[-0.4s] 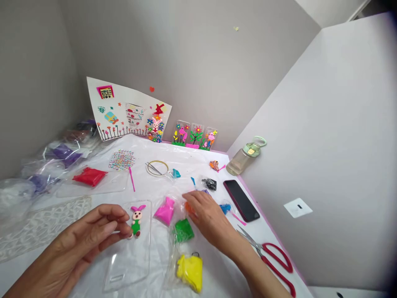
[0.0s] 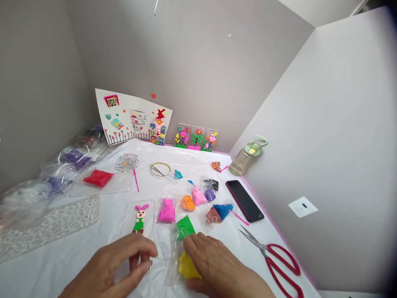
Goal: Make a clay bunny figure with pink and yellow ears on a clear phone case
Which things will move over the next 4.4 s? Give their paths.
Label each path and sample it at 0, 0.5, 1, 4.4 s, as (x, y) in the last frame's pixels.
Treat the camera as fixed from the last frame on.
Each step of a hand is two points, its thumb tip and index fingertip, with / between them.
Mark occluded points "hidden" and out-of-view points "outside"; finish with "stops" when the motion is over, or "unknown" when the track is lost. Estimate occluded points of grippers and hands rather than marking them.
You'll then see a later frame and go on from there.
bag of yellow clay: (188, 266) (176, 261) (170, 259) (198, 227)
left hand: (149, 258)/(153, 258) (150, 258)/(149, 270) (148, 263)/(152, 251) unknown
right hand: (192, 289)/(183, 254) (185, 277)/(173, 265) (173, 272)/(171, 264) outside/(119, 294)

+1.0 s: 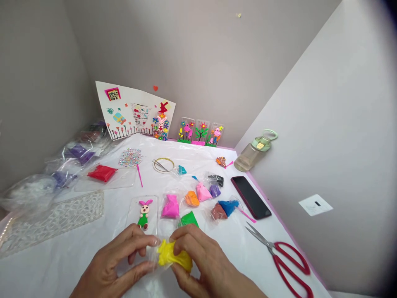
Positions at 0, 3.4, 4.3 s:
bag of yellow clay: (174, 256) (202, 224) (202, 224)
right hand: (177, 270)/(174, 262) outside/(123, 288) (125, 297)/(130, 296)

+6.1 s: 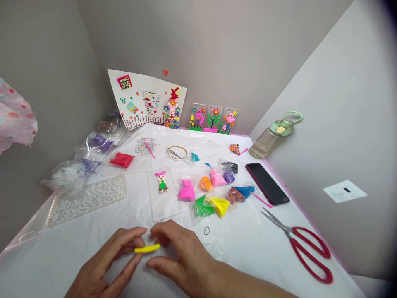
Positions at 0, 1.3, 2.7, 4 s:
thin yellow clay strip: (147, 248) hidden (105, 235) (123, 230)
left hand: (134, 253)/(140, 232) (94, 259)/(112, 233) (104, 262)/(103, 233) (114, 243)/(119, 234)
right hand: (148, 267)/(148, 240) (152, 265)/(141, 265) (154, 256)/(153, 258) (163, 265)/(159, 252)

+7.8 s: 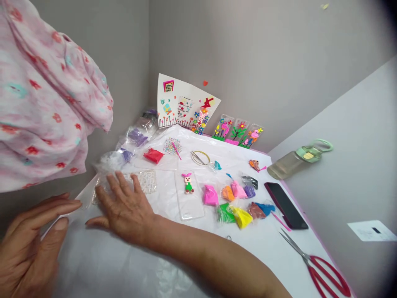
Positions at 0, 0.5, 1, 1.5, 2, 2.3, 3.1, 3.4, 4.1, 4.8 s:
thin yellow clay strip: hidden hidden (139, 212) (143, 215) (183, 186) (205, 162) (201, 161) (201, 163) (197, 168) (196, 167)
right hand: (89, 219)/(104, 183) (88, 220)/(101, 182) (119, 185)/(128, 165) (161, 209)/(152, 196) (185, 190)/(184, 190) (203, 170)/(203, 168) (202, 169)/(202, 167) (201, 169)/(200, 166) (198, 171)/(196, 172) (197, 167)/(194, 169)

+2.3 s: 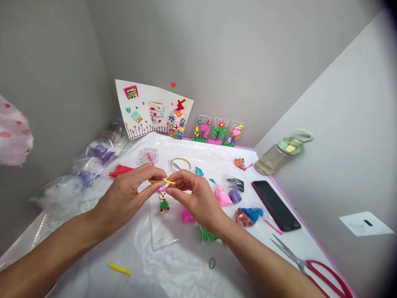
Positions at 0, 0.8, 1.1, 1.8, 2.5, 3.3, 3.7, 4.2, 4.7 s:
thin yellow clay strip: (163, 181) (171, 175) (172, 177) (170, 181) (168, 182) stops
left hand: (164, 182)/(167, 183) (171, 178)/(171, 179) (170, 180)/(172, 181) (166, 182)/(164, 187) (168, 181)/(165, 188) (166, 182)/(162, 188) (167, 183)/(161, 188) (166, 184)/(160, 189) (165, 182)/(165, 186)
right hand: (166, 188)/(166, 187) (175, 183)/(175, 180) (173, 182)/(173, 179) (173, 184)/(171, 186) (172, 180)/(168, 182) (171, 183)/(169, 185) (171, 184)/(169, 185) (171, 184)/(168, 184) (172, 186)/(168, 188)

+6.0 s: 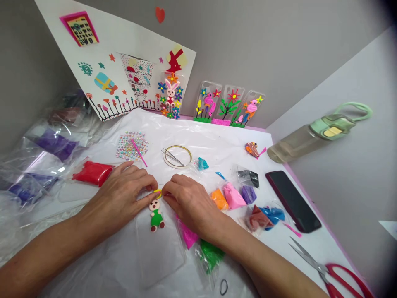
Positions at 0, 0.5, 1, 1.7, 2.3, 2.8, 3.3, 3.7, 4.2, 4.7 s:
thin yellow clay strip: (158, 192) (156, 192) (155, 193) (156, 190) (156, 192) (154, 194) (157, 191) (156, 192) (156, 193) (155, 199)
left hand: (159, 191)/(154, 195) (158, 189)/(156, 191) (157, 189)/(155, 193) (156, 189)/(155, 193) (155, 188)/(155, 192) (156, 188)/(156, 193) (158, 189)/(156, 193) (154, 189)/(156, 193) (155, 189)/(155, 194) (140, 197)/(141, 205)
right hand: (165, 194)/(165, 198) (161, 199)/(160, 199) (161, 196)/(161, 197) (160, 199)/(157, 197) (161, 197)/(161, 199) (158, 197)/(158, 197) (160, 191)/(163, 192) (159, 192)/(162, 193) (161, 191)/(164, 192) (177, 192)/(179, 212)

